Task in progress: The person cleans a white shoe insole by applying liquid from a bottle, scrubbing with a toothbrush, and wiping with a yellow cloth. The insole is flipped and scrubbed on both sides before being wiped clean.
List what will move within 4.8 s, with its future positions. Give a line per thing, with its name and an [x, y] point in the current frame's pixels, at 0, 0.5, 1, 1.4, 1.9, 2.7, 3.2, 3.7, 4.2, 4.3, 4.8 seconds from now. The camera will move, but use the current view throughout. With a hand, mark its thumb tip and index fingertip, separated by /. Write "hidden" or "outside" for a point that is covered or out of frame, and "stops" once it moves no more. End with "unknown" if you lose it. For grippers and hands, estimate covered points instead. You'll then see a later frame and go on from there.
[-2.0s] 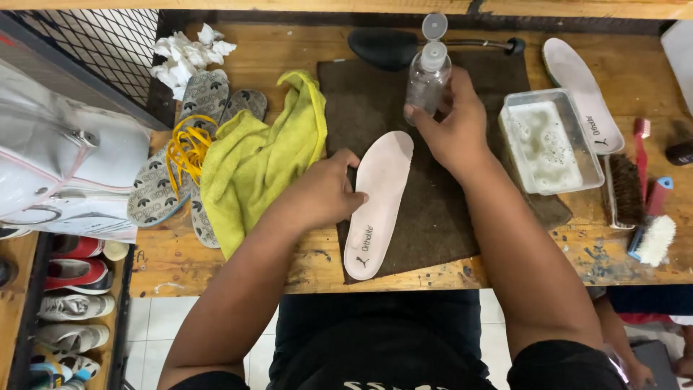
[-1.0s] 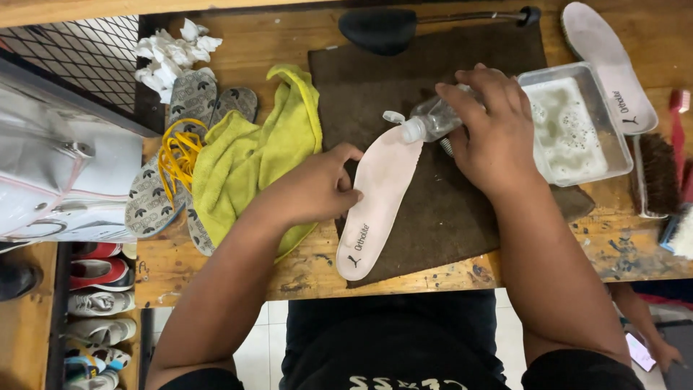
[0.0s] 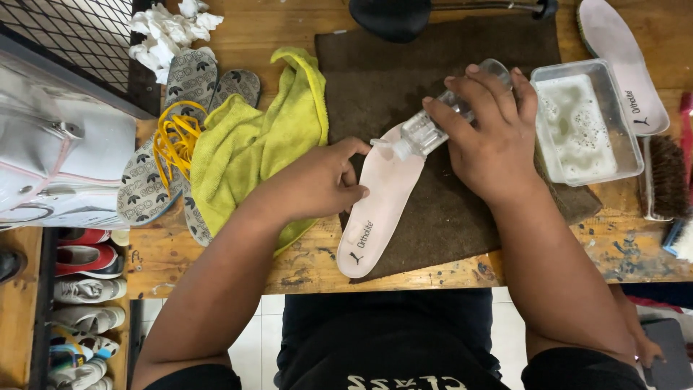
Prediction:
clear flip-top bottle: [448, 112] [452, 110] [470, 100] [472, 99] [467, 109] [462, 107] [505, 66] [516, 63] stops
clear-handled toothbrush: [473, 155] [473, 155] [473, 155] [473, 155] [473, 155] [473, 155] [473, 155] [473, 155] [509, 183] [515, 181] [635, 149]
right hand: [461, 106]/[428, 102] [462, 101]/[433, 97] [488, 99]/[457, 82] [493, 108]/[464, 77] [481, 111]/[453, 92] [467, 116]/[461, 80] [486, 90]/[528, 42] [499, 111]/[529, 104] [486, 184]/[491, 176] [488, 186]/[496, 175] [621, 166]/[612, 140]

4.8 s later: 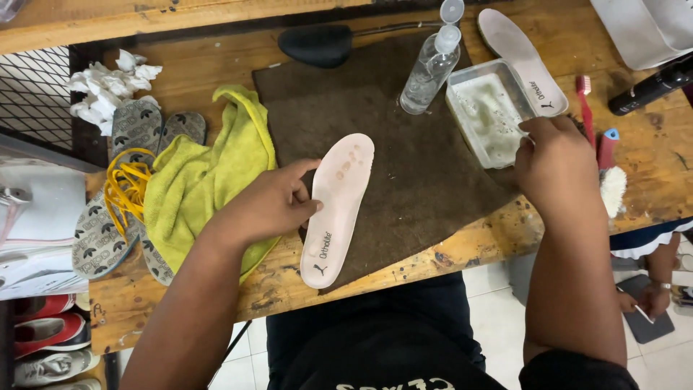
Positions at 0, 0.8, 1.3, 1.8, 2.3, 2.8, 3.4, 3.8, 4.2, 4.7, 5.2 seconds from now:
clear-handled toothbrush: [516, 129] [506, 125] [504, 126] [527, 106] [454, 136] [364, 171] [355, 184] [359, 185] [361, 193] [365, 179] [373, 156]
right hand: [536, 146]/[524, 126] [526, 141]/[513, 129] [530, 136]/[514, 124] [551, 126]/[541, 109] [499, 167]/[472, 143] [407, 190]/[378, 171] [403, 200]/[372, 187] [407, 193]/[379, 182] [409, 205]/[378, 195] [409, 197]/[381, 183] [412, 171]/[387, 156]

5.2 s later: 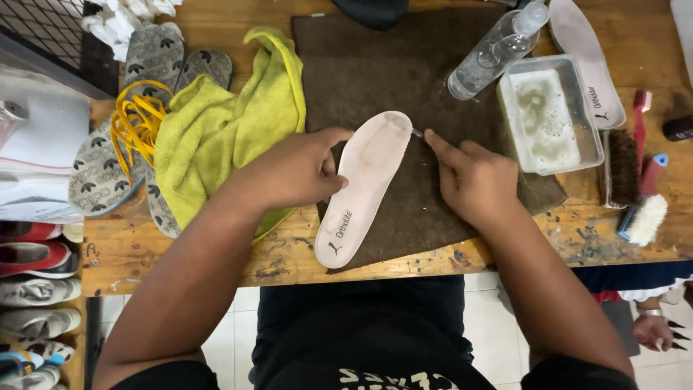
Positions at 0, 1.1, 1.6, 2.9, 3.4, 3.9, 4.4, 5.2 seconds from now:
clear-handled toothbrush: [419, 133] [416, 126] [405, 139] [401, 154] [397, 171] [415, 148] [421, 137] [402, 149]
right hand: [447, 157]/[424, 137] [441, 152]/[421, 130] [425, 165]/[404, 142] [437, 171]/[416, 148] [427, 187]/[407, 173] [443, 176]/[421, 157] [447, 166]/[428, 142] [421, 168]/[402, 153]

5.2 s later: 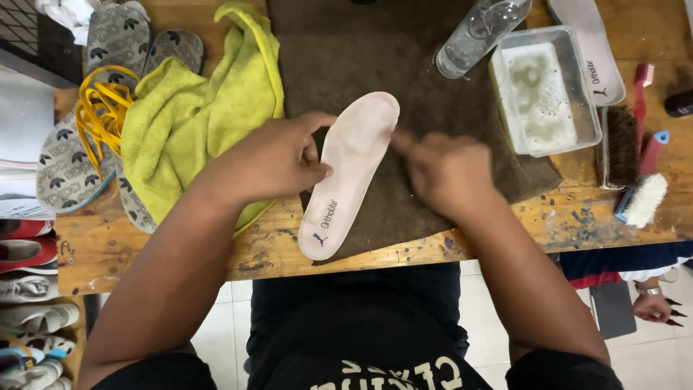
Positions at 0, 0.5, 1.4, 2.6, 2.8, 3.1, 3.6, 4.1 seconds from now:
white Ortholite insole: [348, 175] [348, 175] [353, 183] [360, 188] stops
clear-handled toothbrush: [390, 134] [425, 106] [562, 123] [411, 132] [408, 140] [407, 141] [383, 152] [422, 130]
left hand: [322, 171]/[333, 122] [323, 169]/[334, 121] [334, 171]/[354, 118] [340, 179]/[350, 136] [339, 180]/[347, 135] [340, 180]/[347, 134] [337, 179]/[344, 123] [337, 179]/[344, 124]
right hand: [410, 155]/[390, 139] [448, 137]/[440, 115] [586, 149]/[569, 129] [433, 165]/[413, 141] [428, 169]/[409, 149] [426, 172]/[407, 150] [416, 181]/[393, 158] [444, 160]/[428, 137]

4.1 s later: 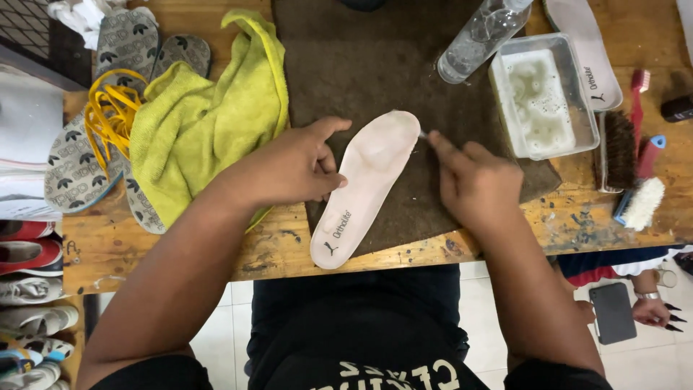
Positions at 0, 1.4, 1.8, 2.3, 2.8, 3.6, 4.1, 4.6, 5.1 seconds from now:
clear-handled toothbrush: [423, 133] [406, 176] [409, 176] [403, 165] [424, 134] [389, 159] [417, 129] [411, 142] [388, 165]
left hand: [340, 181]/[347, 127] [342, 179]/[350, 126] [342, 181]/[350, 127] [344, 181]/[352, 134] [343, 180]/[354, 138] stops
right hand: [445, 163]/[429, 141] [441, 189]/[418, 177] [446, 194]/[418, 177] [435, 190]/[411, 171] [445, 164]/[433, 140] [418, 180]/[396, 162] [440, 160]/[428, 136] [433, 169]/[415, 148] [419, 188]/[395, 167]

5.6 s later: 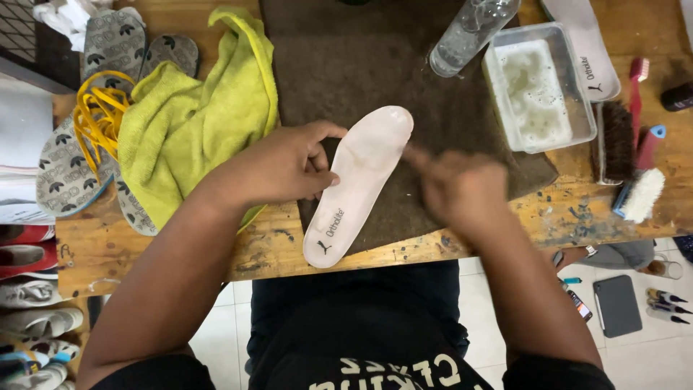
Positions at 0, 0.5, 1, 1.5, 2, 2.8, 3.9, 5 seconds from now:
clear-handled toothbrush: [402, 148] [426, 134] [417, 144] [422, 141] [579, 108] [422, 142] [425, 130] [423, 127]
right hand: [423, 173]/[407, 157] [449, 162]/[439, 145] [445, 171]/[428, 151] [448, 162]/[434, 146] [599, 133]/[591, 113] [455, 164]/[433, 148] [450, 156]/[433, 137] [447, 158]/[428, 134]

